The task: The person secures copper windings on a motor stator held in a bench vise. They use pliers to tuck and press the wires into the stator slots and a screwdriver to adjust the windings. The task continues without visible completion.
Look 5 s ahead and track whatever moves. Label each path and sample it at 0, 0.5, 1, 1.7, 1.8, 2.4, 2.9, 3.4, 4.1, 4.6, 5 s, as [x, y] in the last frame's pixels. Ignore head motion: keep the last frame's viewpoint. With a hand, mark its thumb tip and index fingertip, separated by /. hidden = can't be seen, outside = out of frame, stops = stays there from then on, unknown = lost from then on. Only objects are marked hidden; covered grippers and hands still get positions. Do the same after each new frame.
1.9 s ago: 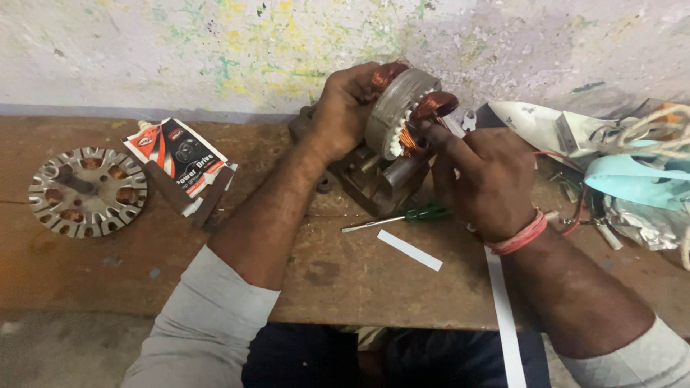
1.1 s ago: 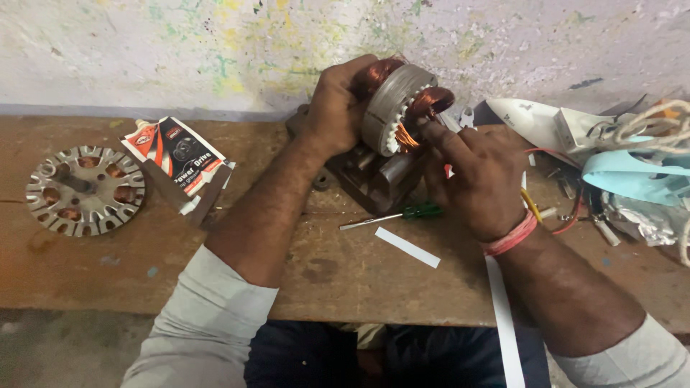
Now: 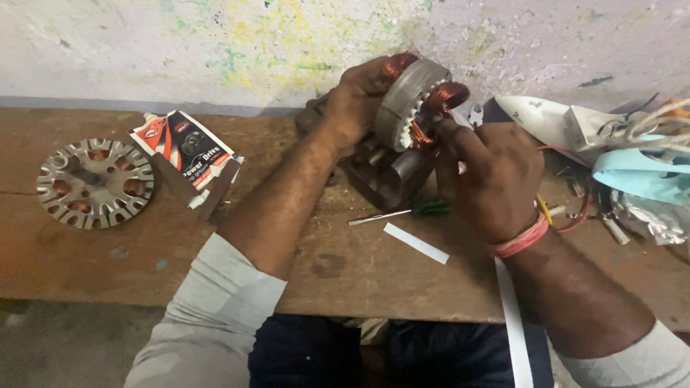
left hand: [405, 99]/[419, 67] [402, 95]/[417, 67] [410, 98]/[416, 75] [416, 109]/[425, 74] [402, 74]/[424, 72] [417, 105]/[423, 69] [417, 103]/[424, 73] [398, 67]/[420, 71] [414, 95]/[424, 85] [405, 81]/[421, 77] [413, 116]/[419, 97]
right hand: [449, 148]/[441, 124] [432, 126]/[444, 75] [434, 125]/[447, 63] [446, 121]/[451, 72] [439, 123]/[449, 73] [446, 119]/[451, 78] [443, 123]/[459, 88] [442, 124]/[450, 98] [453, 122]/[465, 132] [444, 124]/[452, 124] [456, 124]/[460, 128]

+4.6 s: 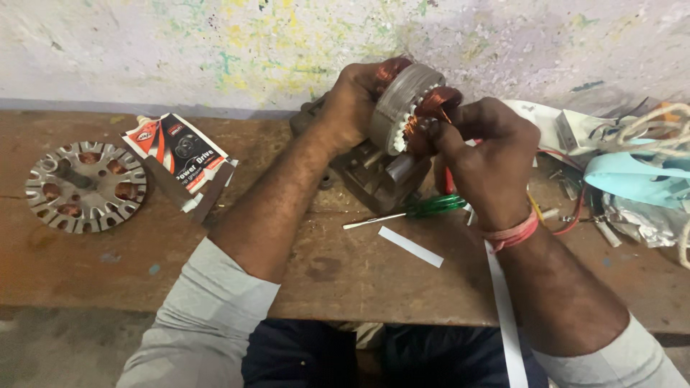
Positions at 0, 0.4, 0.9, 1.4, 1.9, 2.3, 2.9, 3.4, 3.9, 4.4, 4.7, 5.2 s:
left hand: [403, 80]/[419, 77] [410, 116]/[417, 97] [413, 95]/[422, 81] [416, 108]/[422, 93] [398, 60]/[421, 67] [416, 105]/[419, 72] [411, 98]/[424, 65] [389, 98]/[417, 75] [399, 97]/[414, 69] [401, 103]/[414, 85] [387, 107]/[423, 78] [403, 95]/[419, 79]
right hand: [442, 124]/[449, 124] [454, 124]/[458, 129] [447, 122]/[458, 127] [455, 125]/[466, 128] [446, 120]/[464, 125] [447, 118]/[465, 122] [433, 166]/[430, 110] [431, 174]/[436, 107] [435, 178]/[432, 119] [427, 177]/[418, 118] [431, 181]/[420, 128] [451, 152]/[448, 129]

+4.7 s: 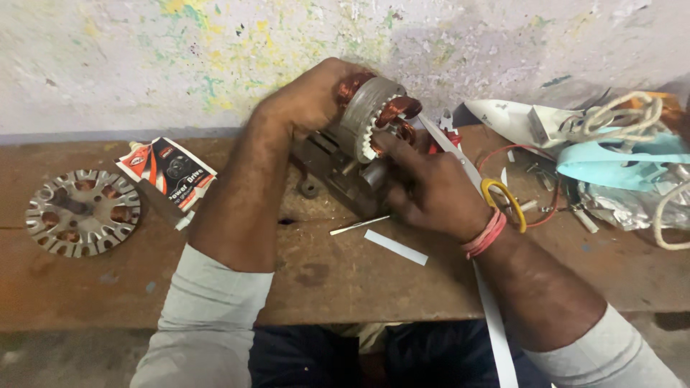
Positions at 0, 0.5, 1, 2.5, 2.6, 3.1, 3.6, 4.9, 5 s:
left hand: [352, 119]/[383, 90] [366, 107]/[378, 92] [375, 117]/[379, 88] [374, 119]/[376, 94] [373, 120]/[377, 91] [384, 121]/[394, 97] [382, 132]/[381, 108] [379, 123]/[381, 109] [374, 117]/[382, 107]
right hand: [396, 186]/[378, 138] [413, 157]/[406, 137] [413, 156]/[402, 134] [419, 188]/[400, 135] [420, 190]/[403, 139] [388, 209]/[400, 131] [392, 192]/[417, 137] [365, 209]/[409, 147] [380, 216]/[402, 155]

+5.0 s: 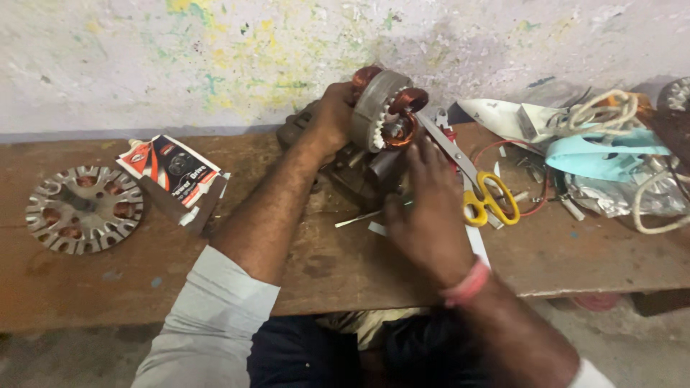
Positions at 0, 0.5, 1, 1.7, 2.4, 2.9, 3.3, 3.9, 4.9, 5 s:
left hand: [380, 111]/[387, 102] [384, 118]/[384, 96] [387, 113]/[388, 89] [377, 101]/[387, 86] [369, 84]/[393, 82] [377, 100]/[385, 81] [375, 98]/[385, 83] [385, 101]/[391, 84] [384, 109]/[392, 91] [386, 110]/[393, 90]
right hand: [391, 202]/[412, 143] [409, 128]/[405, 97] [409, 127]/[420, 88] [431, 133]/[439, 120] [398, 173]/[399, 117] [399, 173]/[416, 120] [402, 176]/[410, 127] [417, 119]/[413, 99] [417, 126]/[407, 103] [414, 128]/[406, 102]

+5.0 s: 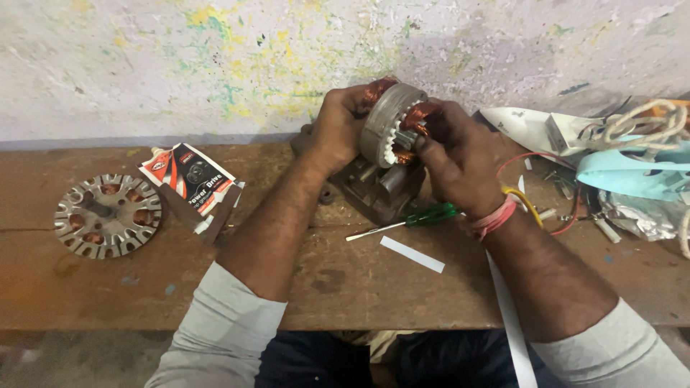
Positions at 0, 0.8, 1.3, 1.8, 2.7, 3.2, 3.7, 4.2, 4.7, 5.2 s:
left hand: [395, 120]/[403, 99] [370, 115]/[392, 97] [376, 119]/[396, 105] [397, 117]/[405, 97] [392, 127]/[404, 106] [389, 121]/[398, 100] [397, 111]/[401, 94] [379, 105]/[396, 89] [384, 102]/[407, 105] [391, 118]/[396, 107]
right hand: [422, 142]/[414, 114] [412, 181]/[408, 131] [407, 183]/[408, 130] [409, 181]/[408, 131] [409, 185]/[414, 132] [408, 184]/[415, 132] [411, 188]/[421, 131] [419, 187]/[431, 133] [423, 193]/[424, 139] [433, 182]/[432, 135]

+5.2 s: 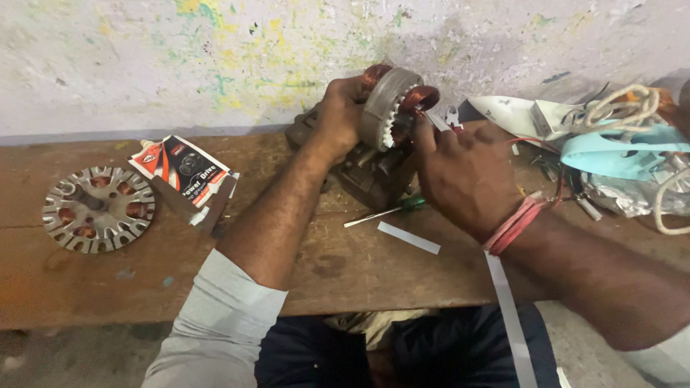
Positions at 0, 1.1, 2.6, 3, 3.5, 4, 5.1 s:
left hand: [387, 105]/[391, 95] [385, 92]/[392, 73] [387, 96]/[398, 78] [387, 100]/[401, 78] [394, 111]/[400, 75] [394, 106]/[397, 82] [394, 114]/[401, 89]
right hand: [431, 165]/[429, 119] [418, 152]/[418, 122] [413, 168]/[408, 113] [412, 169]/[410, 113] [432, 146]/[435, 115] [417, 160]/[405, 111] [413, 167]/[411, 112]

